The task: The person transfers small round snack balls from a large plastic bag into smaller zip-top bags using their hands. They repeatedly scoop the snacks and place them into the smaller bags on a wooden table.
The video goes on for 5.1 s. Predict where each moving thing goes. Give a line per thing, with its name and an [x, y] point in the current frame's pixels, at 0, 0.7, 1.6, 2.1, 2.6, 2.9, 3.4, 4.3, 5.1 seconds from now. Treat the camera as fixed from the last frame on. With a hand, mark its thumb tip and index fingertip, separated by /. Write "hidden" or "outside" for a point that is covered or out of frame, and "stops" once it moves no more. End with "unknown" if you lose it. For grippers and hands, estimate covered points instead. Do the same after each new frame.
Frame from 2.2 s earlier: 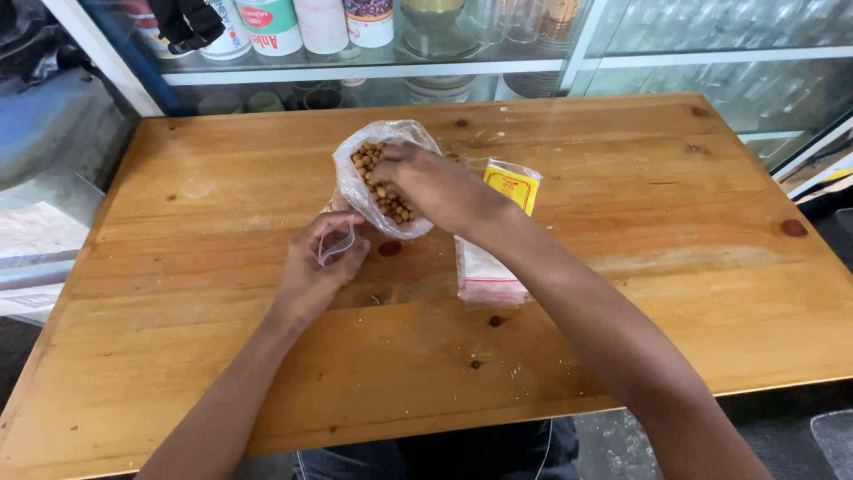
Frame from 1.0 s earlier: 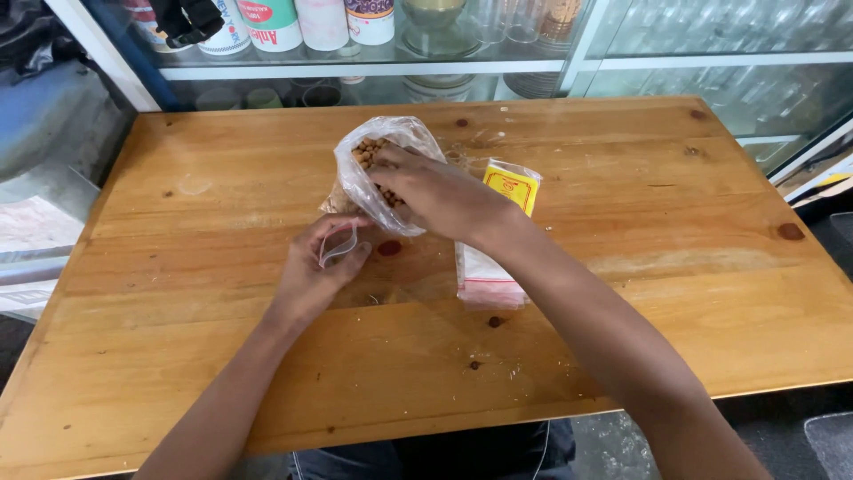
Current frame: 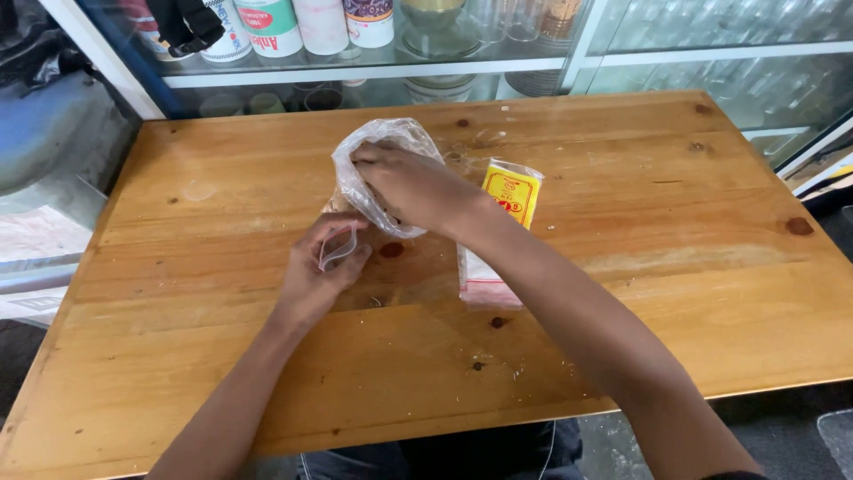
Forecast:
left hand: [367, 248]/[363, 221] [365, 250]/[367, 229] [369, 251]/[370, 228] [370, 251]/[368, 220] [368, 251]/[368, 221] [373, 256]/[366, 225] [383, 260]/[370, 225] [371, 256]/[369, 228] [379, 260]/[369, 229]
right hand: [375, 186]/[361, 181] [385, 185]/[375, 190] [418, 196]/[407, 177] [408, 213]/[402, 190] [392, 185]/[392, 177] [359, 212]/[356, 204] [346, 213]/[346, 210] [408, 171]/[406, 177] [389, 198]/[393, 196]

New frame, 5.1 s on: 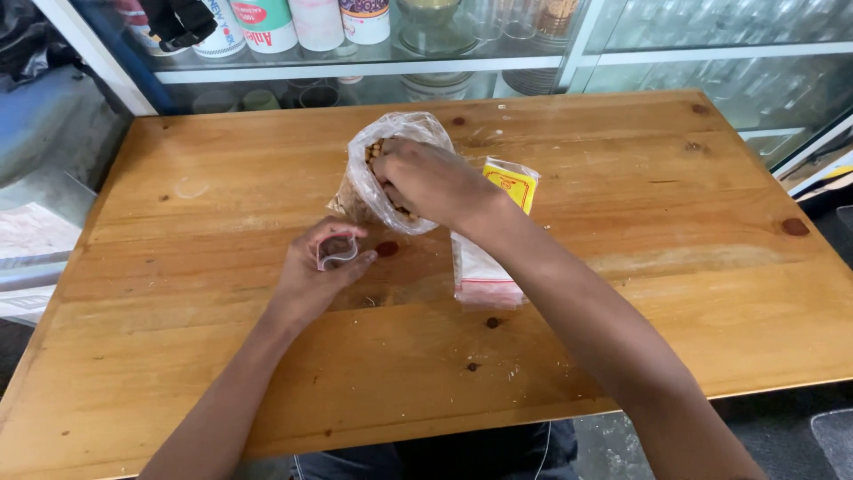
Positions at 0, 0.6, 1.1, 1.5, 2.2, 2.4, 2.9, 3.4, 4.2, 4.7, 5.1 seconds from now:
left hand: [376, 258]/[367, 227] [345, 240]/[367, 230] [382, 249]/[373, 223] [382, 257]/[373, 222] [371, 248]/[365, 213] [371, 251]/[366, 215] [361, 249]/[366, 225] stops
right hand: [386, 195]/[391, 193] [395, 181]/[399, 171] [344, 218]/[348, 206] [382, 193]/[386, 186] [396, 170]/[385, 158] [387, 187]/[375, 180] [350, 203]/[372, 211] [453, 151]/[448, 137] [397, 187]/[386, 179] [382, 207]/[365, 191] [381, 186]/[373, 175]

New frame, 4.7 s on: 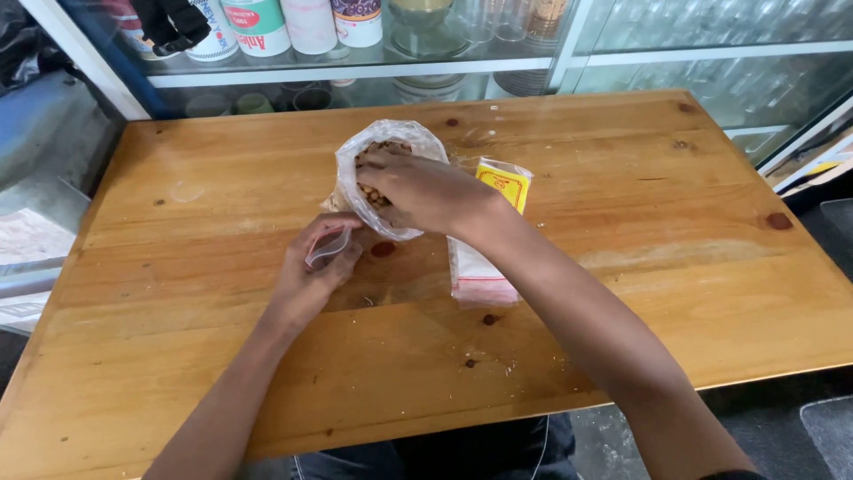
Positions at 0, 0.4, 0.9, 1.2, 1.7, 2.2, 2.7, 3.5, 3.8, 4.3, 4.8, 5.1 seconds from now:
right hand: [378, 209]/[362, 193] [377, 188]/[369, 177] [370, 179]/[371, 168] [379, 200]/[363, 186] [420, 159]/[447, 153] [439, 155]/[449, 142] [401, 212]/[403, 216] [387, 172]/[371, 168] [403, 211]/[367, 175] [395, 158]/[393, 166] [396, 210]/[385, 198] [388, 170]/[375, 169]

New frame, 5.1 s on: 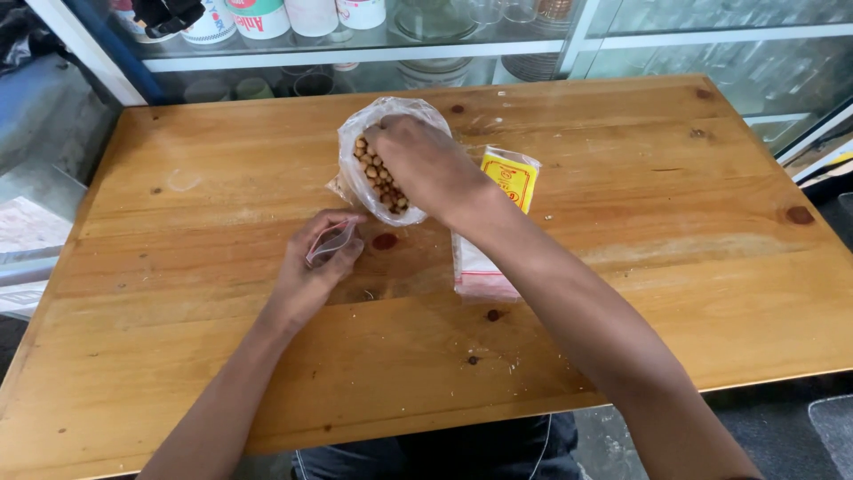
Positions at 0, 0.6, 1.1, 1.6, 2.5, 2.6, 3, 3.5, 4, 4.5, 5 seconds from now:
small clear zip-top bag: [331, 241] [317, 236] [320, 238] [325, 240] [325, 241] [324, 240] [331, 237] [333, 245] [326, 239] [336, 245] [329, 264]
left hand: [361, 240]/[366, 213] [340, 228]/[344, 211] [351, 235]/[345, 209] [365, 243]/[353, 216] [373, 250]/[362, 221] [374, 246]/[361, 217] [374, 247]/[355, 217] [340, 228]/[343, 234] [353, 241]/[361, 237] [322, 218]/[357, 199] [320, 233]/[357, 230]
right hand: [388, 157]/[375, 157] [387, 162]/[383, 175] [391, 165]/[391, 168] [380, 172]/[399, 173] [323, 220]/[304, 225] [325, 222]/[307, 224] [328, 214]/[328, 221] [333, 224]/[330, 220] [332, 221]/[317, 223] [344, 212]/[335, 225] [341, 233]/[332, 240]

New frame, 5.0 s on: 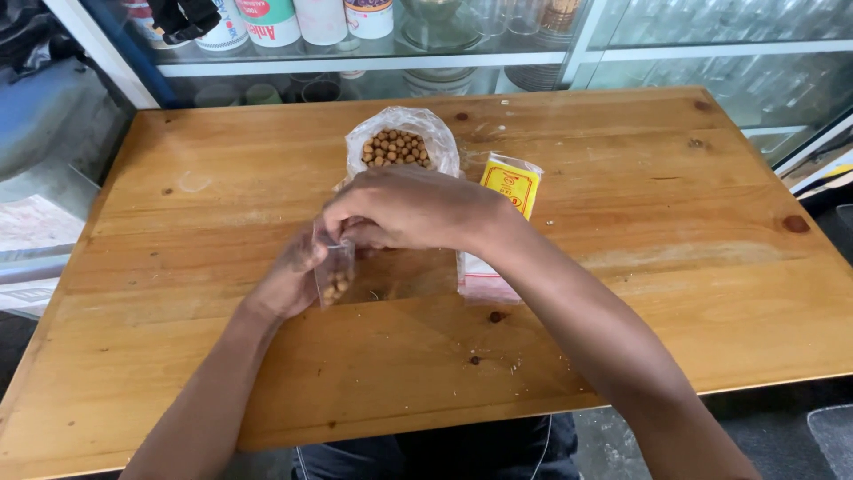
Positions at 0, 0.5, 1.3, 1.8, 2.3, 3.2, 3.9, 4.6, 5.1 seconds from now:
small clear zip-top bag: [335, 268] [343, 248] [336, 243] [335, 240] [341, 242] stops
left hand: [326, 238]/[362, 235] [362, 258]/[354, 218] [359, 266]/[349, 208] [362, 253]/[353, 201] [370, 257]/[353, 211] [369, 256]/[360, 217] [373, 258]/[361, 214] stops
right hand: [348, 238]/[339, 244] [357, 238]/[340, 243] [409, 169]/[403, 175] [393, 186]/[377, 178] [386, 189]/[367, 172] [422, 142]/[450, 113] [398, 166]/[384, 155] [398, 179]/[381, 169] [418, 165]/[403, 167]

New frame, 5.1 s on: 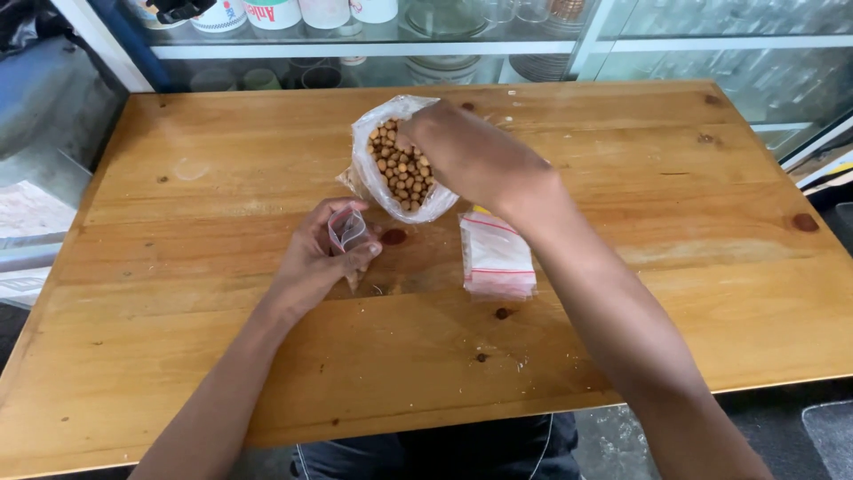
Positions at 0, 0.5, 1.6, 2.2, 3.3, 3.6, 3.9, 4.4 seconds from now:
right hand: [426, 153]/[409, 156] [418, 144]/[430, 160] [400, 163]/[404, 162] [379, 166]/[386, 168] [385, 174]/[386, 171] [394, 191]/[383, 159] [392, 187]/[375, 159] [434, 135]/[418, 140]

